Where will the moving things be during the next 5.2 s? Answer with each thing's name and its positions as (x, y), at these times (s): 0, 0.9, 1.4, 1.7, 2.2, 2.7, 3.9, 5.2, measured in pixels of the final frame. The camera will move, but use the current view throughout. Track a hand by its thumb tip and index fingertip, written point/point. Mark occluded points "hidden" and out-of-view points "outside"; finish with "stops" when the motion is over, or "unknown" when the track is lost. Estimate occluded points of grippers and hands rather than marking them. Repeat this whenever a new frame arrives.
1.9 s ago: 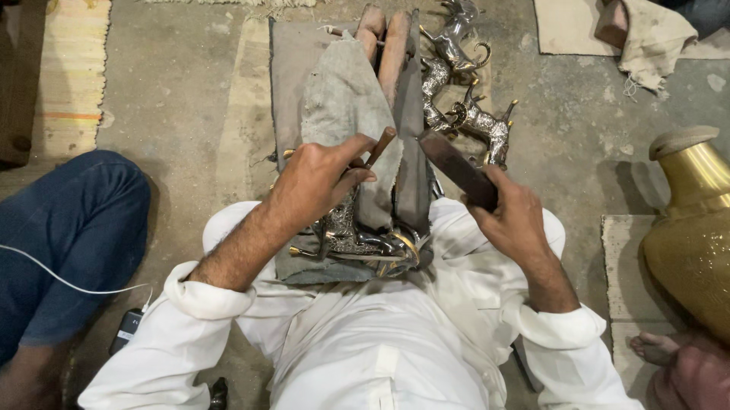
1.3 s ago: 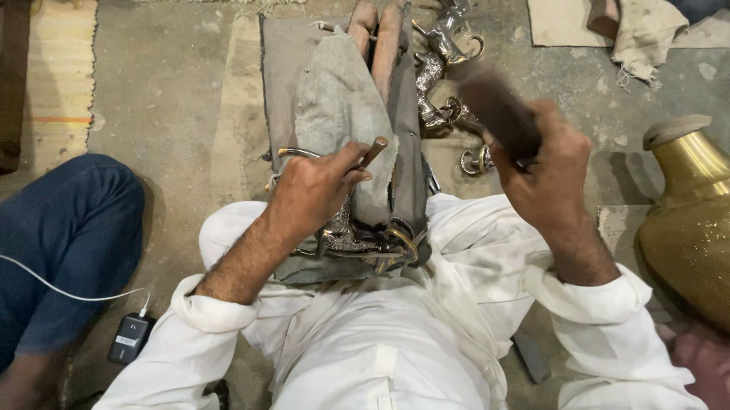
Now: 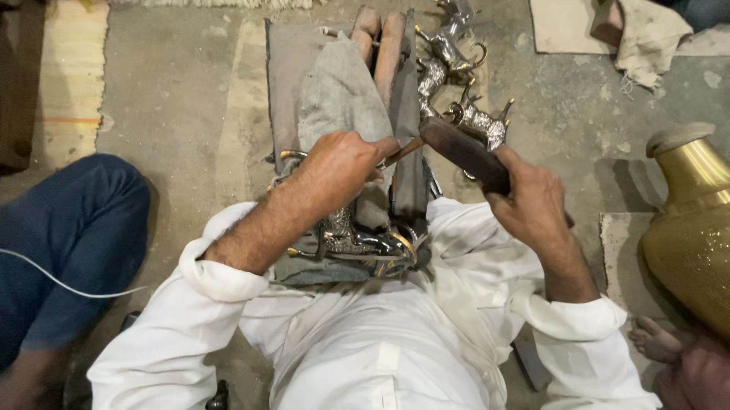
small metal chisel: (397, 155) (409, 171) (409, 178) (391, 157) (389, 172) (382, 161) (393, 173) (333, 173)
long dark wooden striking stick: (490, 172) (494, 202) (471, 214) (473, 216) (492, 175) (499, 180) (491, 187) (477, 172)
left hand: (380, 177)/(383, 154) (382, 190)/(393, 170) (387, 187)/(396, 175) (383, 182)/(385, 151) (380, 188)/(380, 168) (378, 181)/(370, 163) (372, 184)/(385, 168) (354, 182)/(338, 164)
right hand: (488, 187)/(492, 160) (464, 210)/(479, 199) (453, 234)/(470, 210) (455, 234)/(465, 210) (489, 182)/(496, 157) (501, 189)/(500, 157) (486, 194)/(495, 171) (476, 182)/(475, 156)

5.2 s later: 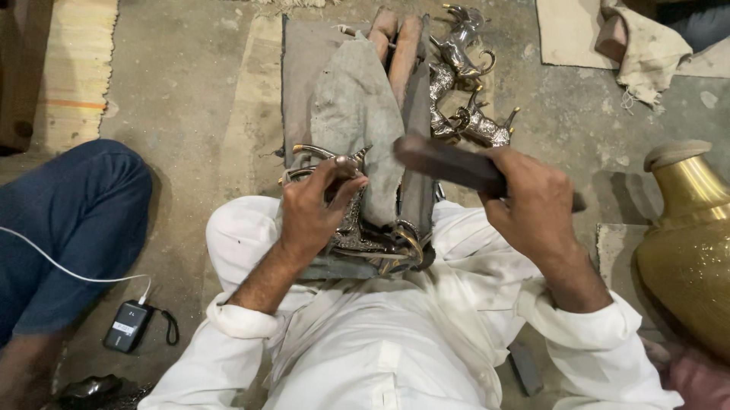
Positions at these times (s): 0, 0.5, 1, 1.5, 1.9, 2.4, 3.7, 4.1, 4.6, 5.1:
small metal chisel: (343, 170) (354, 176) (376, 165) (375, 161) (332, 160) (353, 158) (379, 173) (363, 169) (337, 158) (368, 164)
long dark wooden striking stick: (486, 174) (495, 153) (506, 154) (513, 185) (472, 149) (487, 120) (499, 175) (497, 148) (476, 130) (499, 125)
left hand: (363, 180)/(349, 161) (370, 181)/(361, 167) (382, 177)/(374, 156) (374, 174)/(376, 153) (350, 174)/(336, 158) (364, 173)/(348, 156) (361, 182)/(379, 168) (365, 182)/(364, 158) (352, 171)/(340, 160) (366, 179)/(363, 159)
right hand: (484, 184)/(485, 158) (486, 148)/(480, 129) (502, 159)/(499, 130) (508, 196)/(502, 162) (477, 158)/(471, 128) (478, 123)/(469, 104) (507, 181)/(503, 155) (496, 150)/(488, 129) (472, 145)/(467, 113) (492, 131)/(485, 107)

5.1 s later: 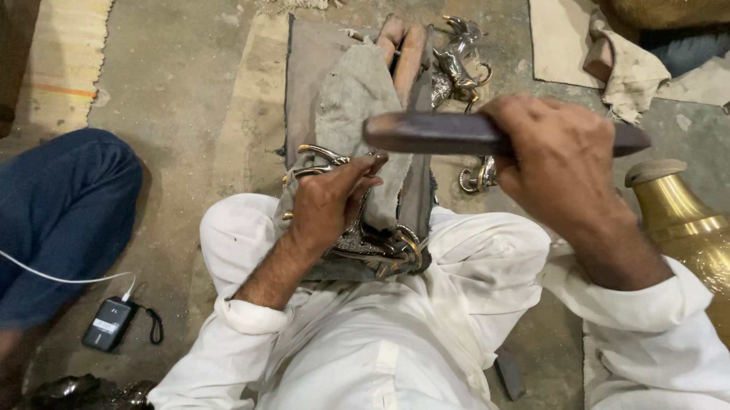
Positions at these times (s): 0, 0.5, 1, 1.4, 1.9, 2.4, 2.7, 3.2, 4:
small metal chisel: (373, 166) (389, 165) (383, 161) (376, 156) (335, 160) (362, 165) (356, 161) (356, 164) (375, 176)
long dark wooden striking stick: (504, 134) (526, 133) (523, 158) (509, 150) (462, 123) (487, 110) (501, 111) (497, 124) (521, 157)
left hand: (371, 181)/(369, 161) (379, 181)/(383, 158) (378, 178)/(378, 159) (370, 172)/(366, 150) (352, 175)/(337, 163) (367, 180)/(358, 156) (357, 177)/(353, 149) (360, 179)/(351, 156) (366, 191)/(376, 168)
right hand: (497, 139)/(492, 116) (513, 147)/(527, 122) (523, 166)/(521, 144) (509, 163)/(501, 133) (462, 127)/(458, 104) (485, 119)/(483, 85) (493, 115)/(499, 97) (492, 123)/(475, 101) (508, 163)/(518, 137)

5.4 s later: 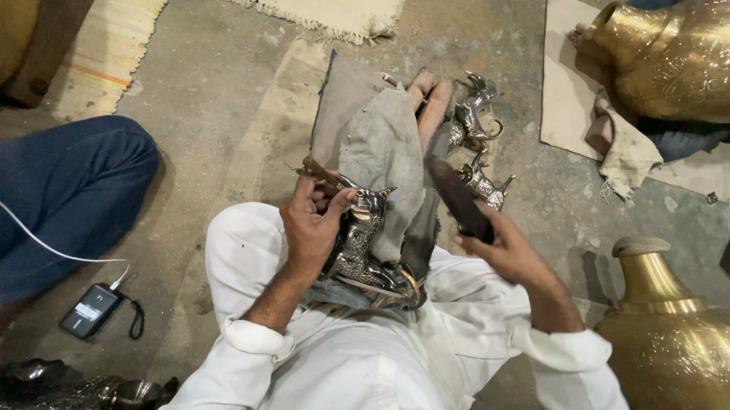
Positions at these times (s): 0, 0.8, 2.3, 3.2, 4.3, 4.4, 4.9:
small metal chisel: (326, 175) (353, 166) (327, 175) (361, 171) (384, 198) (382, 195) (387, 216)
long dark wooden striking stick: (473, 220) (479, 124) (473, 187) (486, 117) (527, 224) (530, 225) (512, 241)
left hand: (351, 190)/(337, 172) (362, 191)/(355, 171) (353, 193)/(341, 178) (367, 196)/(363, 177) (370, 217)/(392, 198) (375, 216)/(392, 191) (376, 218)/(391, 209)
right hand: (456, 241)/(459, 214) (466, 118)/(450, 96) (471, 201)/(461, 169) (484, 134)/(458, 104) (519, 231)/(531, 204) (514, 234)/(530, 209) (508, 248)/(509, 218)

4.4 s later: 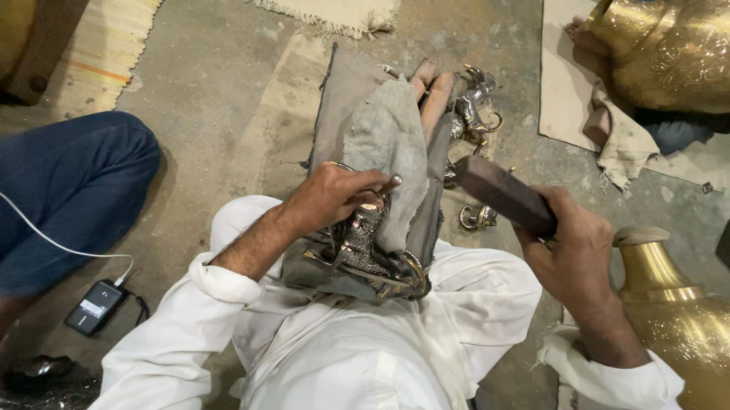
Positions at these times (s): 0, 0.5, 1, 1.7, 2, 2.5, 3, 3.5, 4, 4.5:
small metal chisel: (386, 186) (390, 206) (401, 200) (365, 170) (351, 179) (368, 195) (365, 171) (399, 196) (400, 203) (352, 174)
long dark wooden striking stick: (532, 211) (514, 227) (489, 241) (508, 232) (488, 208) (515, 183) (530, 214) (520, 224) (525, 220) (518, 212)
left hand: (379, 207)/(395, 181) (380, 208)/(395, 199) (378, 204)/(403, 196) (378, 185)/(376, 173) (367, 191)/(356, 180) (370, 201)/(372, 188) (372, 187)/(371, 176) (382, 202)/(409, 190) (374, 201)/(402, 196) (371, 190)/(360, 175)
right hand: (516, 221)/(532, 195) (510, 235)/(511, 204) (473, 249)/(486, 223) (501, 242)/(506, 211) (482, 221)/(483, 189) (483, 170)/(475, 149) (513, 219)/(507, 189) (513, 223)/(522, 202) (513, 226)/(525, 199) (511, 227)/(506, 189)

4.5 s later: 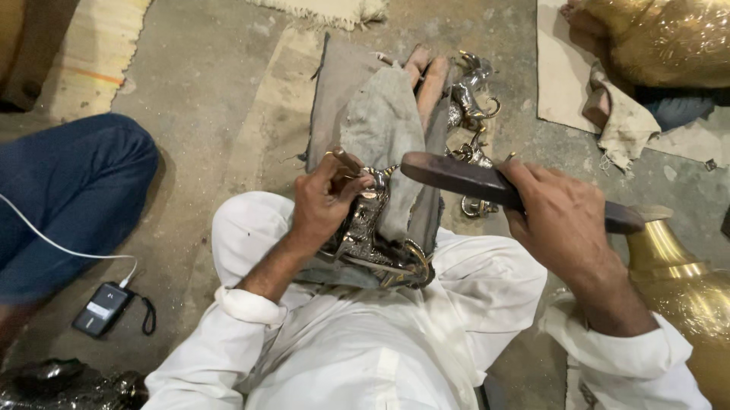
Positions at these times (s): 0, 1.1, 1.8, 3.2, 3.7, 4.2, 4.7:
small metal chisel: (349, 163) (368, 158) (407, 176) (388, 153) (348, 156) (389, 160) (402, 167)
long dark wooden striking stick: (517, 192) (531, 192) (515, 197) (509, 150) (478, 118) (507, 138) (516, 163)
left hand: (368, 178)/(356, 164) (374, 175)/(376, 159) (395, 194)/(403, 175) (383, 178)/(380, 156) (367, 175)/(357, 162) (387, 181)/(384, 164) (392, 189)/(393, 170)
right hand: (511, 208)/(504, 170) (520, 203)/(510, 173) (517, 205)/(520, 178) (511, 167)/(499, 134) (470, 119)/(473, 90) (503, 144)/(491, 126) (516, 174)/(519, 150)

